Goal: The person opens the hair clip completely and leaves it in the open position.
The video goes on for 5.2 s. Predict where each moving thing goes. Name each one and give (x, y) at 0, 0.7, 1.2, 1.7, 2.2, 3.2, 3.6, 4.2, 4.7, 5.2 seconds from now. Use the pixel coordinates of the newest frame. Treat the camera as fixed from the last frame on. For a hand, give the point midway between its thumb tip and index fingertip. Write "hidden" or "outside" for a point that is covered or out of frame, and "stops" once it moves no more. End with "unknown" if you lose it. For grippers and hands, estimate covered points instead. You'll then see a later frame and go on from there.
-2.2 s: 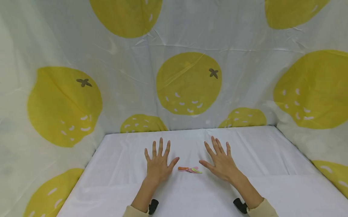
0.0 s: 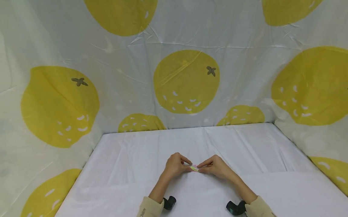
green hair clip: (195, 169) (195, 169) (196, 168) (194, 163) (194, 155) (195, 153) (195, 152) (196, 151) (196, 151) (192, 149)
left hand: (188, 168) (189, 168) (189, 166) (187, 162) (187, 155) (188, 154) (189, 154) (189, 152) (189, 153) (185, 151)
right hand: (195, 170) (195, 171) (195, 170) (194, 165) (195, 157) (195, 153) (195, 154) (196, 153) (196, 153) (193, 150)

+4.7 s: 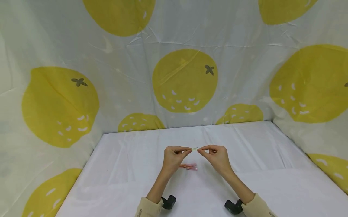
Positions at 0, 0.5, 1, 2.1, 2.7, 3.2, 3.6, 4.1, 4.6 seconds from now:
green hair clip: (195, 149) (191, 148) (190, 142) stops
left hand: (188, 151) (184, 150) (183, 143) (183, 143) (179, 143) (176, 152) (178, 161) (180, 164) (182, 166)
right hand: (195, 151) (192, 148) (192, 144) (191, 143) (192, 143) (196, 151) (194, 159) (192, 164) (192, 166)

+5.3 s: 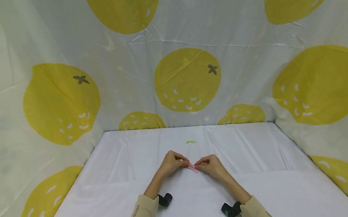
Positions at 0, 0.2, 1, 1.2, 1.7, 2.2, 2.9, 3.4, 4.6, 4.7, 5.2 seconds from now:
pink hair clip: (192, 165) (192, 164) (192, 163) (190, 163) (193, 158) (192, 159) (192, 157) stops
left hand: (185, 163) (185, 162) (187, 160) (188, 160) (189, 164) (185, 161) (186, 157) stops
right hand: (191, 168) (191, 167) (188, 168) (187, 169) (191, 159) (192, 160) (192, 158) (191, 156) stops

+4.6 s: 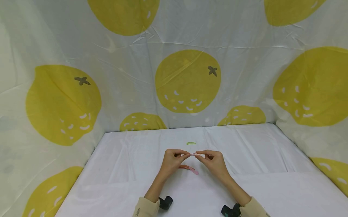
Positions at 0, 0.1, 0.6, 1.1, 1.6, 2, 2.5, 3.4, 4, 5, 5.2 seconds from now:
pink hair clip: (192, 154) (192, 155) (193, 155) (192, 155) (193, 156) (192, 148) stops
left hand: (187, 156) (187, 156) (185, 157) (186, 157) (186, 157) (186, 149) (186, 146) (184, 146) (179, 150) (184, 168) (185, 168)
right hand: (193, 156) (192, 156) (192, 156) (192, 156) (192, 156) (192, 150) (193, 146) (192, 147) (195, 150) (192, 173) (193, 173)

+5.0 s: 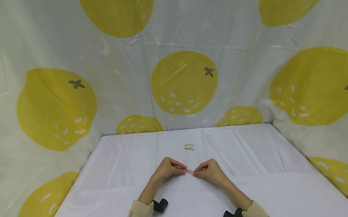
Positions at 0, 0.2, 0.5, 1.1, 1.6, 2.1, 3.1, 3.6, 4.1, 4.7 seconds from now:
pink hair clip: (191, 172) (191, 173) (190, 173) (190, 174) (189, 172) (189, 168) (188, 159) (191, 159) (192, 160) (191, 162)
left hand: (182, 170) (183, 171) (182, 171) (183, 172) (181, 170) (182, 165) (181, 159) (183, 161) (186, 166) (187, 166)
right hand: (190, 175) (191, 176) (190, 175) (190, 176) (190, 176) (190, 172) (189, 164) (191, 159) (192, 158) (187, 163)

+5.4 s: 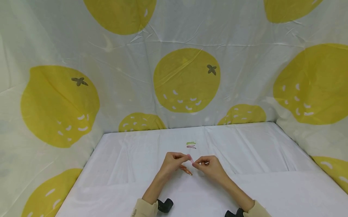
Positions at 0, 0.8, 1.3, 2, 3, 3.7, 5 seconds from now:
pink hair clip: (191, 159) (192, 158) (193, 159) (193, 160) (192, 158) (192, 159) (192, 150)
left hand: (186, 159) (186, 159) (187, 162) (187, 163) (186, 160) (185, 161) (185, 150)
right hand: (189, 167) (193, 158) (193, 159) (193, 162) (192, 160) (192, 163) (193, 152)

